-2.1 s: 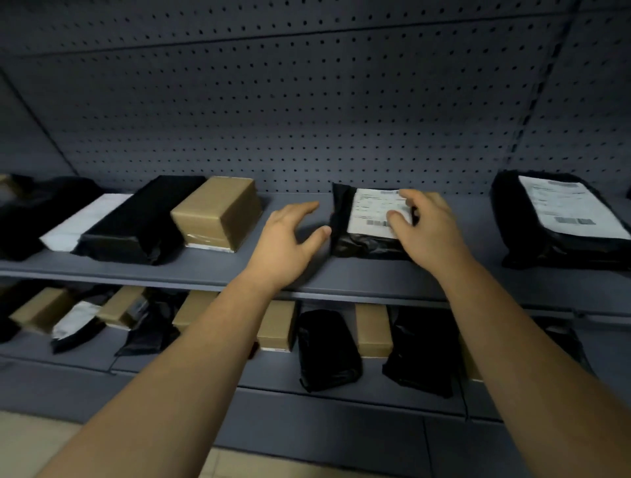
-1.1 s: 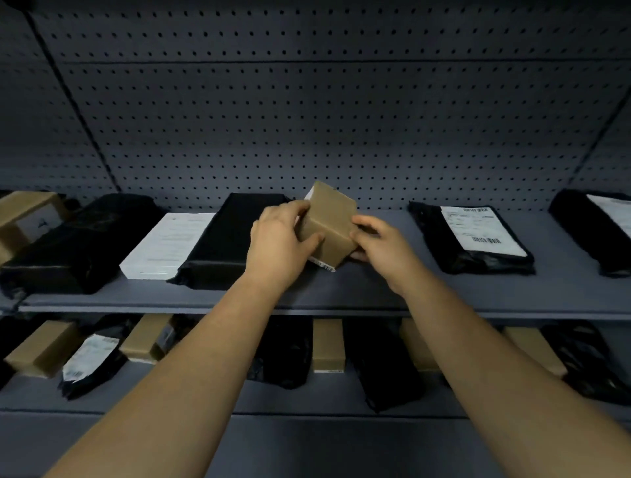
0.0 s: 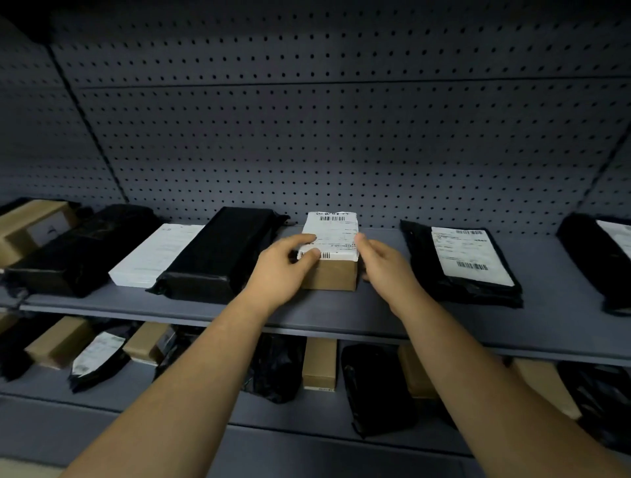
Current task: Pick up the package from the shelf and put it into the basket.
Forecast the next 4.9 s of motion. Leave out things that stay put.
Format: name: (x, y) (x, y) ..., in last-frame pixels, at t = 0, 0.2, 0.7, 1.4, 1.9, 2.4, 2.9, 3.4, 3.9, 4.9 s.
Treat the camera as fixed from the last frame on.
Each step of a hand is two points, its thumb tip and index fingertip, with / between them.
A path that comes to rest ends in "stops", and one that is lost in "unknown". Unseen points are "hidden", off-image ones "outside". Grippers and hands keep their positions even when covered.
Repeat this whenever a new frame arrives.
small brown cardboard box: (329, 250) (330, 247) (333, 218) (341, 263) (323, 201) (313, 211) (306, 209) (318, 233) (362, 193) hidden
left hand: (316, 250)/(316, 238) (317, 253)/(311, 234) (315, 261)/(302, 210) (321, 259)/(329, 220) (314, 215)/(295, 220) (279, 237)/(289, 232) (273, 224)/(281, 226) (290, 238)/(291, 224) (332, 220)/(332, 199) unknown
right hand: (356, 235)/(346, 243) (351, 243)/(350, 240) (339, 261)/(357, 228) (375, 266)/(360, 232) (364, 229)/(371, 205) (345, 236)/(349, 210) (336, 234)/(337, 216) (344, 243)/(333, 247) (387, 224)/(390, 209) unknown

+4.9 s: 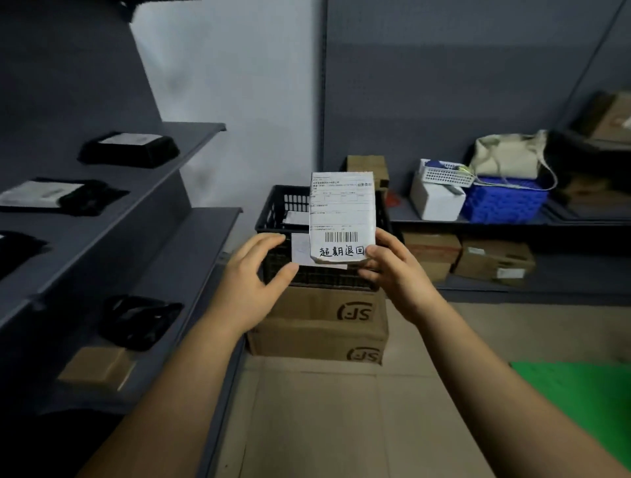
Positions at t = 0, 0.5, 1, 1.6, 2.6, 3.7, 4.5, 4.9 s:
small brown cardboard box: (342, 218) (363, 197) (338, 170) (344, 198) (338, 237) (329, 193) hidden hidden
left hand: (294, 263)/(286, 237) (319, 224)/(314, 209) (307, 185)/(305, 176) (324, 197)/(321, 192) (318, 221)/(316, 218) (301, 175)/(296, 171) (80, 244)/(26, 234) unknown
right hand: (366, 250)/(363, 230) (377, 222)/(376, 214) (349, 187)/(351, 188) (353, 208)/(354, 211) (340, 240)/(344, 246) (318, 179)/(318, 172) (123, 201)/(89, 182) outside

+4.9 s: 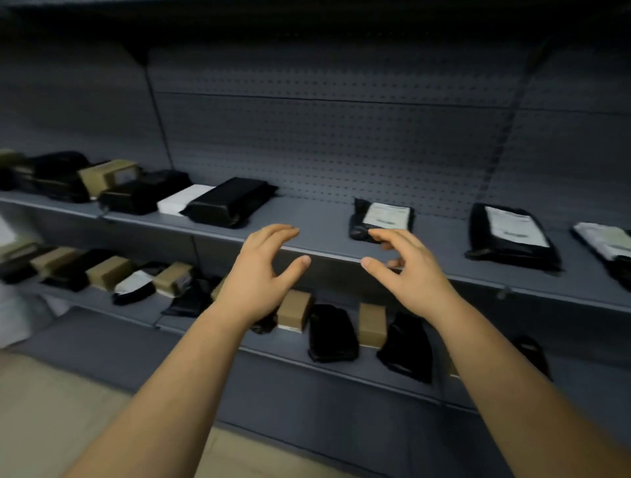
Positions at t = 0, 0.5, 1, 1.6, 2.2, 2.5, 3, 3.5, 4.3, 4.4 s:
long black plastic-wrapped package: (230, 201) (230, 201) (223, 200) (237, 196) (249, 196) (264, 197) (272, 204) (271, 196) (267, 172) (269, 180)
left hand: (306, 256)/(299, 230) (185, 221)/(181, 203) (196, 206)/(192, 189) (209, 197)/(211, 179) (232, 202)/(231, 185) (247, 201)/(249, 188) (257, 208)/(256, 194) (255, 210)/(255, 190) (247, 185)/(239, 154) (246, 178)/(246, 156)
right hand: (364, 257)/(366, 230) (230, 216)/(233, 199) (215, 202)/(224, 190) (228, 198)/(236, 196) (245, 184)/(258, 180) (275, 197)/(273, 194) (278, 201)/(280, 205) (273, 207)/(276, 202) (285, 195)/(287, 175) (288, 194)/(286, 174)

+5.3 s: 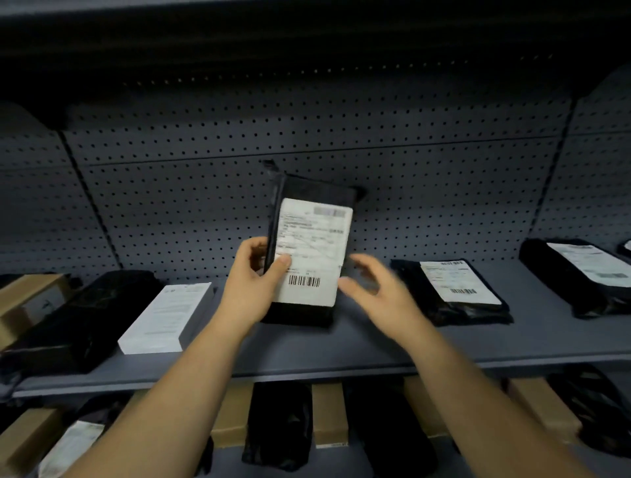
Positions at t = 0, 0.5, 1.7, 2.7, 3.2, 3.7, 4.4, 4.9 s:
long black plastic-wrapped package: (312, 248) (305, 244) (316, 260) (343, 293) stops
flat white box: (168, 317) (168, 317) (168, 317) (168, 317) (168, 313) (171, 309) (184, 299) (193, 313)
left hand: (287, 254)/(277, 242) (294, 299)/(277, 241) (306, 307)/(286, 262) (183, 318)/(177, 298) (155, 335)/(147, 308) (161, 331)/(148, 296) (173, 328)/(175, 306) (186, 330)/(173, 309)
right hand: (340, 280)/(349, 254) (332, 299)/(338, 263) (339, 295)/(344, 264) (246, 288)/(252, 258) (177, 327)/(190, 311) (185, 323)/(199, 313) (190, 297)/(200, 280) (209, 320)/(220, 316)

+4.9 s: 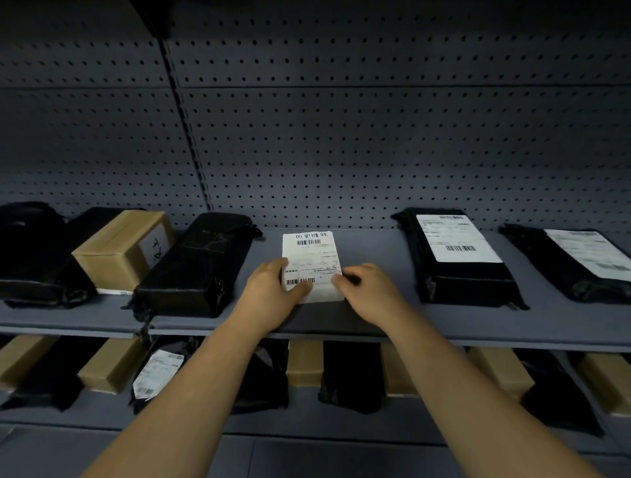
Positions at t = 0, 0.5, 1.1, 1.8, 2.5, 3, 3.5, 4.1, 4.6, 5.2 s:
flat white box: (312, 265) (312, 224) (329, 259) (316, 202) (320, 211) (300, 207) (433, 211) hidden hidden hidden
left hand: (308, 283)/(286, 259) (301, 276)/(288, 227) (303, 244)/(302, 213) (285, 222)/(285, 215) (288, 230)/(290, 226) (267, 237)/(267, 221) (348, 245)/(350, 213) outside unknown
right hand: (333, 275)/(336, 270) (329, 263)/(341, 244) (369, 247)/(349, 232) (346, 237)/(350, 204) (354, 236)/(353, 217) (329, 258)/(322, 246) (436, 281)/(426, 274) unknown

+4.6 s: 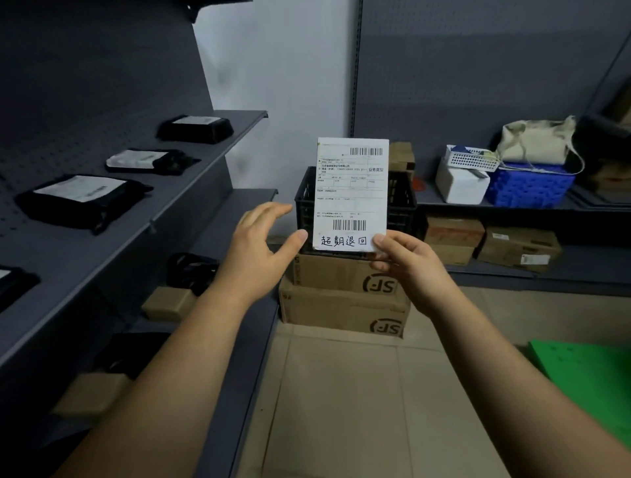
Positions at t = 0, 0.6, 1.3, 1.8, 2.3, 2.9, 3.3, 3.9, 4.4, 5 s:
flat white box: (350, 195) (364, 146) (375, 156) (369, 174) (372, 199) (364, 222) (364, 224) (364, 225) (364, 225) hidden
left hand: (301, 232)/(292, 206) (321, 160)/(318, 147) (355, 150)/(351, 145) (345, 165)/(342, 162) (347, 183)/(345, 182) (349, 193)/(346, 193) (348, 194)/(345, 194) (346, 169)/(344, 163) (307, 141)/(296, 136) (106, 223)/(54, 211)
right hand: (373, 240)/(363, 241) (367, 160)/(362, 166) (385, 157)/(382, 161) (375, 169)/(372, 176) (376, 193)/(373, 196) (371, 216)/(369, 220) (370, 217)/(370, 223) (361, 169)/(363, 166) (323, 140)/(317, 135) (144, 196)/(116, 178)

